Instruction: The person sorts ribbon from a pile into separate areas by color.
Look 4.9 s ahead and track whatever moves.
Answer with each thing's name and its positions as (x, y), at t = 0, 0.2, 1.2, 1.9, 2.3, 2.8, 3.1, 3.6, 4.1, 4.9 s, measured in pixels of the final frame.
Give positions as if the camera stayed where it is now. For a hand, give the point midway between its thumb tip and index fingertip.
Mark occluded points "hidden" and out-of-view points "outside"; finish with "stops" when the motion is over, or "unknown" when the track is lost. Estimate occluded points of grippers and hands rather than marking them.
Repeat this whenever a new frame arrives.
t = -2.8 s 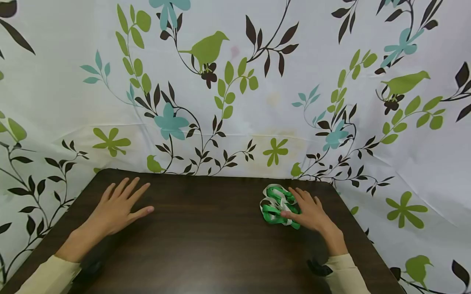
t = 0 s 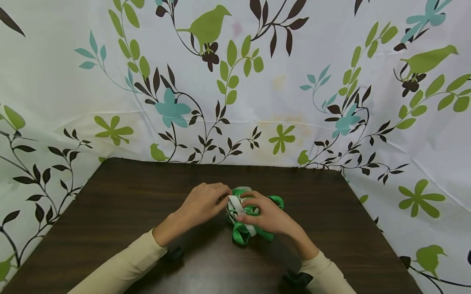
white ribbon: (235, 203) (236, 202) (249, 180) (250, 171) (239, 168) (230, 170) (227, 168) (225, 170) stops
left hand: (228, 200) (227, 195) (214, 187) (179, 173) (163, 167) (157, 166) (158, 164) (159, 164) (150, 163) (201, 180)
right hand: (236, 218) (238, 216) (285, 176) (314, 166) (310, 169) (298, 172) (290, 170) (285, 171) (296, 166) (262, 175)

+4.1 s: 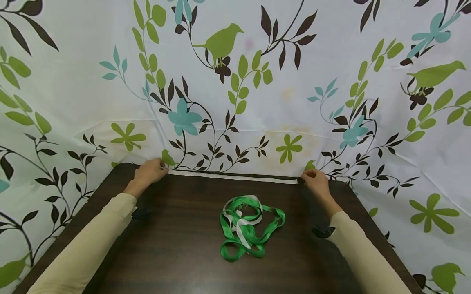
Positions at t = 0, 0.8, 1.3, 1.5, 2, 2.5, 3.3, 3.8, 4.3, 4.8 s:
white ribbon: (259, 216) (259, 216) (259, 216) (258, 211) (245, 203) (240, 204) (237, 186) (235, 179) (234, 180) (230, 182)
left hand: (161, 169) (209, 186) (226, 207) (225, 209) (222, 208) (214, 203) (190, 178) (180, 177) (169, 177) (159, 177)
right hand: (303, 175) (270, 183) (260, 201) (257, 203) (258, 209) (259, 211) (279, 198) (296, 181) (305, 182) (302, 187)

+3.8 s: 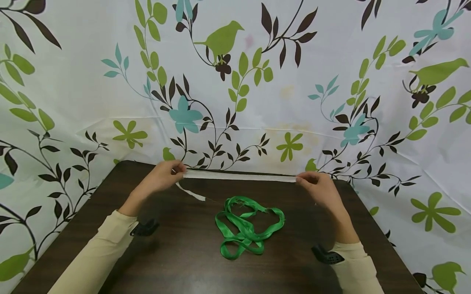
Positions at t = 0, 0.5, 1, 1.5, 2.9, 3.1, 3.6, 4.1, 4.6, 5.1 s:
green satin ribbon: hidden hidden hidden hidden hidden hidden hidden (248, 228) (249, 217) (251, 206)
left hand: (180, 175) (170, 175) (160, 174) (158, 174) (219, 205) (221, 208) (229, 215) (243, 235) (227, 219) (212, 201)
right hand: (297, 179) (305, 181) (302, 185) (301, 188) (263, 242) (261, 241) (257, 233) (254, 230) (267, 221) (284, 218)

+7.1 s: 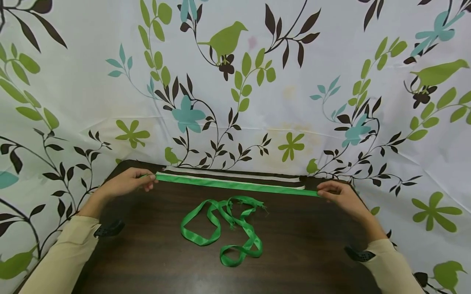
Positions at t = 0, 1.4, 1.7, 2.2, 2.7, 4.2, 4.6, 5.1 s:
green satin ribbon: (235, 185) (227, 200) (223, 200) stops
green satin ribbon: (200, 229) (200, 229) (200, 229) (200, 229) (200, 229) (224, 226) (232, 215) (239, 198)
left hand: (150, 182) (137, 193) (133, 183) (176, 191) (186, 203) (228, 229) (217, 222) (198, 205)
right hand: (320, 193) (310, 207) (304, 199) (254, 213) (220, 221) (237, 230) (246, 217) (286, 198)

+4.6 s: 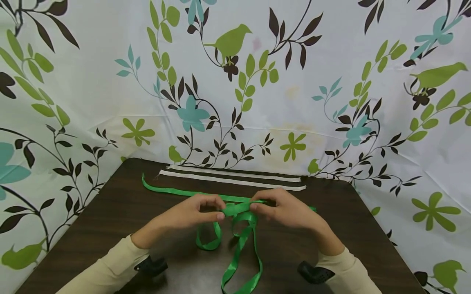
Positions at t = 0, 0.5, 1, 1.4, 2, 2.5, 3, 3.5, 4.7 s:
green satin ribbon: (236, 209) (244, 193) (248, 191) (245, 188) (233, 198) (231, 199) (227, 208) (227, 201) (226, 204)
left hand: (221, 218) (202, 201) (187, 202) (176, 201) (166, 189) (160, 195) (153, 203) (153, 195) (153, 196)
right hand: (249, 213) (288, 195) (323, 182) (322, 183) (302, 199) (304, 208) (302, 219) (301, 211) (300, 215)

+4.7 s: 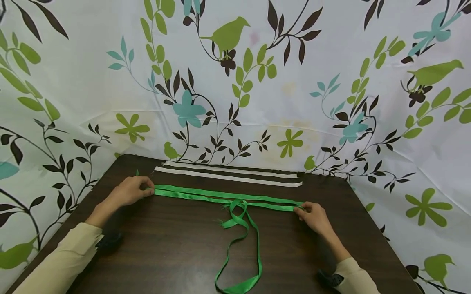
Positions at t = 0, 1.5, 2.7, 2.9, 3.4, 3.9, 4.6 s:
green satin ribbon: (244, 249) (250, 245) (246, 210) (240, 205) (233, 194) (227, 195) (228, 204)
left hand: (148, 193) (191, 194) (215, 206) (190, 194) (146, 180) (132, 177) (131, 192)
right hand: (296, 212) (256, 223) (272, 227) (282, 226) (305, 215) (316, 212) (325, 216)

